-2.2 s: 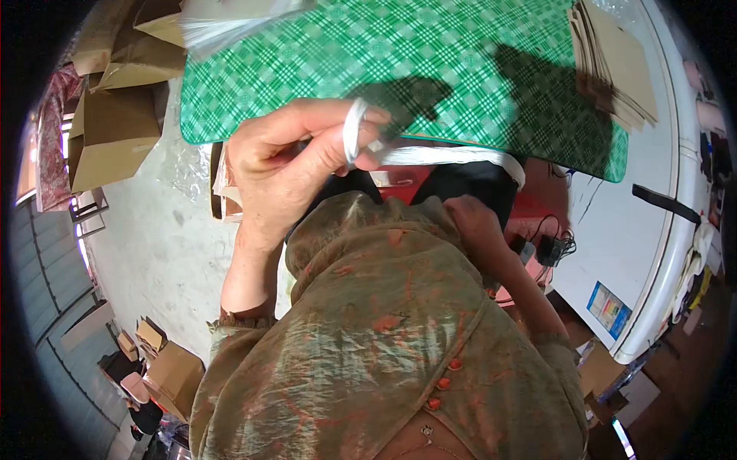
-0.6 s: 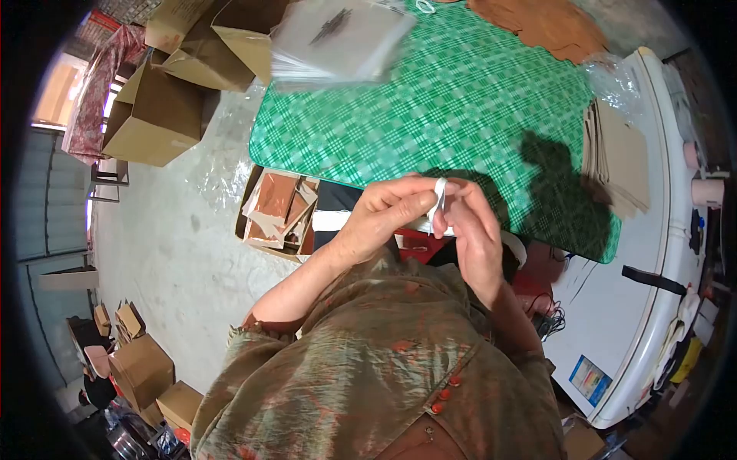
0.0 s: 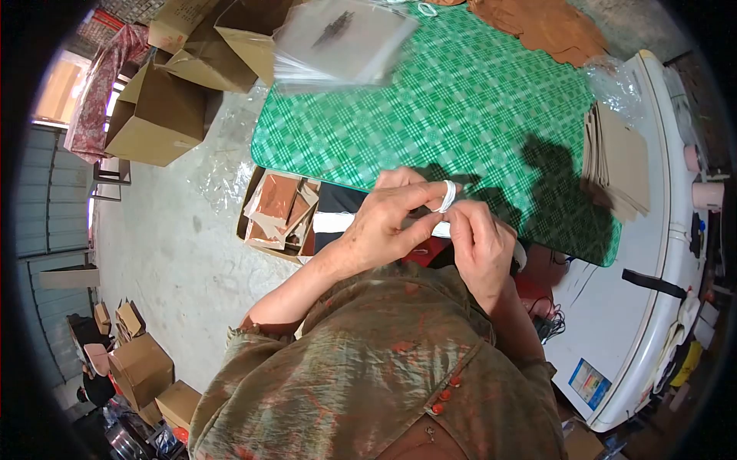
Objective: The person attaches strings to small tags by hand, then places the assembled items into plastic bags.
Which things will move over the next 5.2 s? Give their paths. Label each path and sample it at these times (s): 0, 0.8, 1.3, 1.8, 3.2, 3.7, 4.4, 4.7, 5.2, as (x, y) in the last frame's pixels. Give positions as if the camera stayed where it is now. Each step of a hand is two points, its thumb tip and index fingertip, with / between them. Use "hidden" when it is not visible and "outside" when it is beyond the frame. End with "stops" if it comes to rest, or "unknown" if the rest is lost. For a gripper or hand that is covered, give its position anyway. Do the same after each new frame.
white string: (447, 197) (451, 191) (450, 204) (390, 6) hidden hidden hidden hidden hidden
white string: hidden hidden hidden hidden (424, 221) (438, 226) (468, 235) (437, 189) (434, 190)
left hand: (430, 214)/(449, 186) (435, 192)/(432, 167) (421, 233)/(444, 217) (381, 16)/(383, 0) (400, 224)/(403, 217) (449, 258)/(452, 248) (450, 248)/(460, 236) (435, 193)/(443, 180) (429, 190)/(438, 182)
right hand: (454, 210)/(458, 207) (464, 197)/(455, 198) (456, 192)/(457, 215) (424, 233)/(430, 243) (441, 225)/(442, 222) (454, 236)/(450, 228) (488, 188)/(482, 186) (426, 246)/(422, 249) (450, 235)/(445, 232)

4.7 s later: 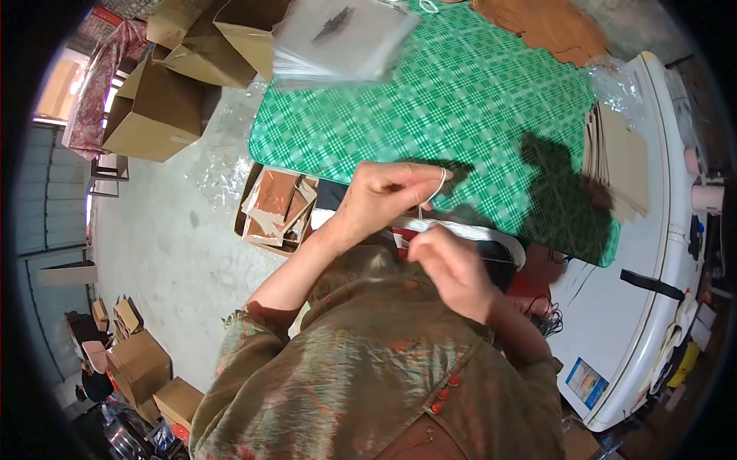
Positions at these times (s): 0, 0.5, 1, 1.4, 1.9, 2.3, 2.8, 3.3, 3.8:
white string: (438, 187) (434, 189) (438, 202) (439, 209) (444, 203) (439, 206) (434, 207) (443, 206) (443, 218)
left hand: (435, 192)/(443, 179) (429, 188)/(438, 180) (429, 205)/(439, 194) (430, 211)/(439, 198) (437, 206)/(446, 193) (432, 207)/(440, 194) (425, 209)/(434, 195) (436, 210)/(451, 202) (435, 211)/(440, 202)
right hand: (425, 245)/(421, 248) (450, 235)/(445, 231) (464, 209)/(457, 204) (473, 201)/(463, 205) (425, 216)/(421, 210) (417, 236)/(413, 235) (419, 246)/(418, 247) (446, 216)/(436, 215) (465, 201)/(455, 222)

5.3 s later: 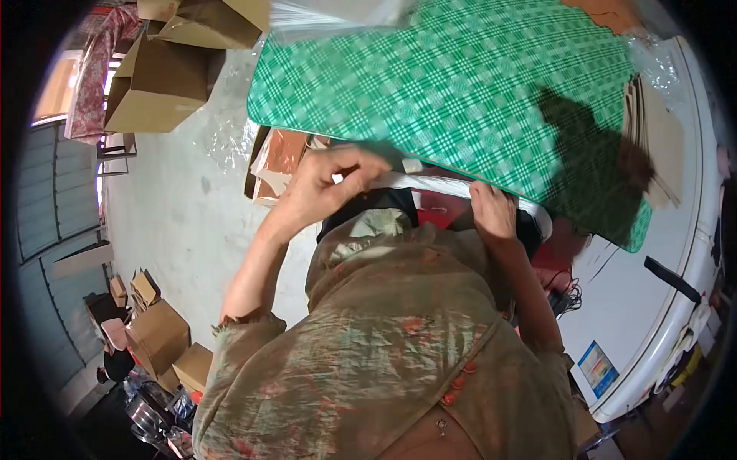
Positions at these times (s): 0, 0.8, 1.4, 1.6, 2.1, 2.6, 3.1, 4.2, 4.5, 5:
bundle of white strings: (430, 183) (430, 211) (434, 203) (428, 161) (429, 191) (427, 196) (436, 185) (428, 201) stops
left hand: (377, 175)/(382, 169) (342, 199)/(328, 191) (325, 195)/(323, 191) (335, 161)/(334, 151) (327, 191)/(325, 180) (353, 193)/(351, 180) (412, 175)/(404, 171) (412, 185)/(412, 180) (423, 192)/(420, 186) (423, 196)/(417, 193)
right hand: (473, 191)/(476, 179) (526, 240)/(525, 225) (554, 225)/(560, 212) (546, 200)/(553, 186) (537, 218)/(539, 212) (535, 208)/(539, 196) (498, 185)/(500, 175) (445, 185)/(446, 178) (446, 186)/(448, 183) (442, 192)/(441, 186)

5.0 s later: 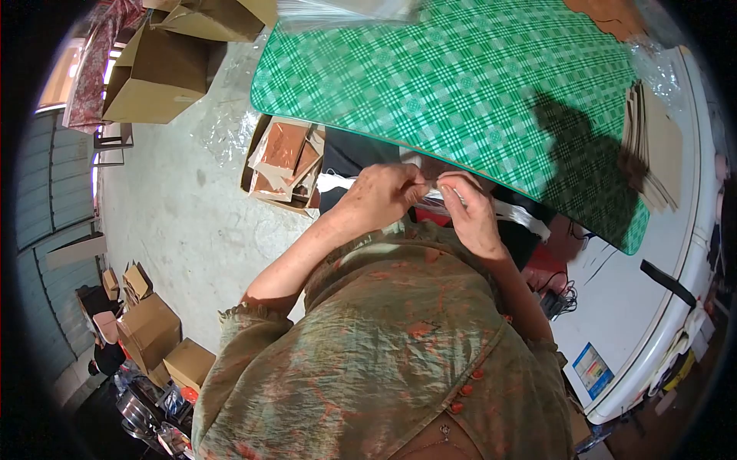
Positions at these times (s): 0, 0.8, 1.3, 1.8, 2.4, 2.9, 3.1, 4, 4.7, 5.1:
white string: (433, 184) (536, 175) (509, 106) (524, 95) (534, 159) (515, 134) (501, 139) (495, 135) (489, 141) (489, 153)
left hand: (426, 191)/(420, 188) (525, 187)/(542, 181) (494, 88)/(513, 48) (508, 109)/(522, 83) (515, 166)/(533, 149) (504, 138)/(518, 125) (486, 143)/(500, 130) (487, 140)/(499, 129) (472, 153)/(496, 128) (468, 169)/(484, 138)
right hand: (445, 187)/(444, 181) (523, 179)/(494, 159) (535, 172)/(517, 170) (448, 211)/(447, 207) (563, 124)/(561, 110) (468, 162)/(462, 169) (516, 184)/(504, 179) (440, 211)/(436, 208) (483, 164)/(461, 166) (487, 171)/(491, 169)

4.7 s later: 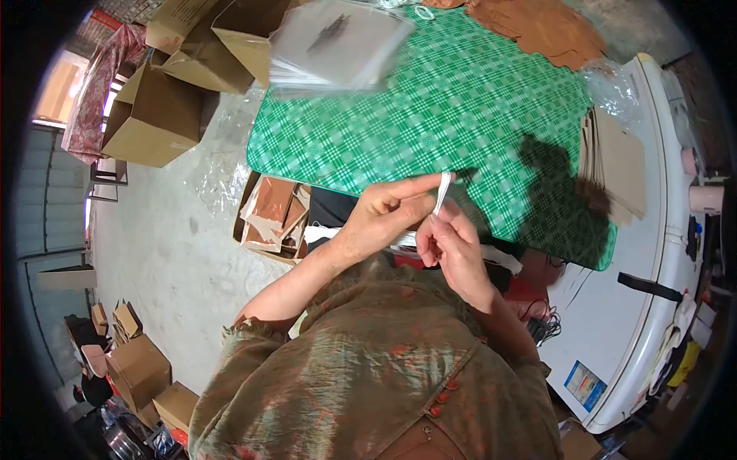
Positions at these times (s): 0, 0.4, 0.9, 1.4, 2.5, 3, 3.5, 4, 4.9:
white string: (442, 192) (443, 202) (446, 199) (451, 195) (387, 10) hidden hidden hidden hidden
left hand: (426, 204)/(447, 181) (426, 217)/(439, 190) (434, 208)/(451, 196) (426, 201)/(434, 187) (374, 19)/(374, 8) (351, 225)/(351, 221) (386, 225)/(381, 223) (398, 225)/(395, 223) (396, 222)/(399, 222)
right hand: (439, 211)/(423, 215) (442, 217)/(445, 215) (453, 209)/(448, 204) (469, 195)/(458, 202) (416, 245)/(415, 241) (429, 225)/(431, 222) (427, 225)/(430, 217) (427, 222)/(431, 212) (423, 229)/(424, 223)

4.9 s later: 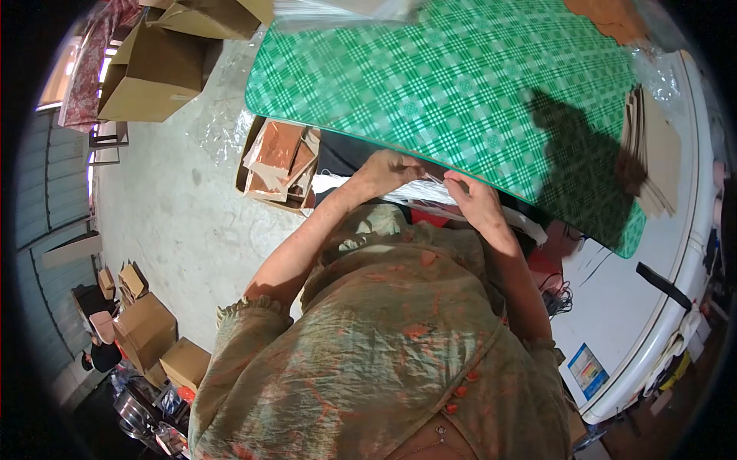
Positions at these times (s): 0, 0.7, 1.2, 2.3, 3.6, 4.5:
white string: (434, 177) (434, 179) (436, 180) (443, 183) (511, 167) (502, 185)
left hand: (418, 174)/(421, 174) (421, 175)/(428, 173) (427, 179)/(431, 179) (427, 191)/(432, 184) (513, 191)/(531, 160) (498, 208)/(514, 186)
right hand: (448, 185)/(449, 178) (445, 183)/(450, 176) (443, 184)/(441, 184) (450, 181)/(449, 177) (463, 283)/(458, 280) (548, 151)/(536, 153)

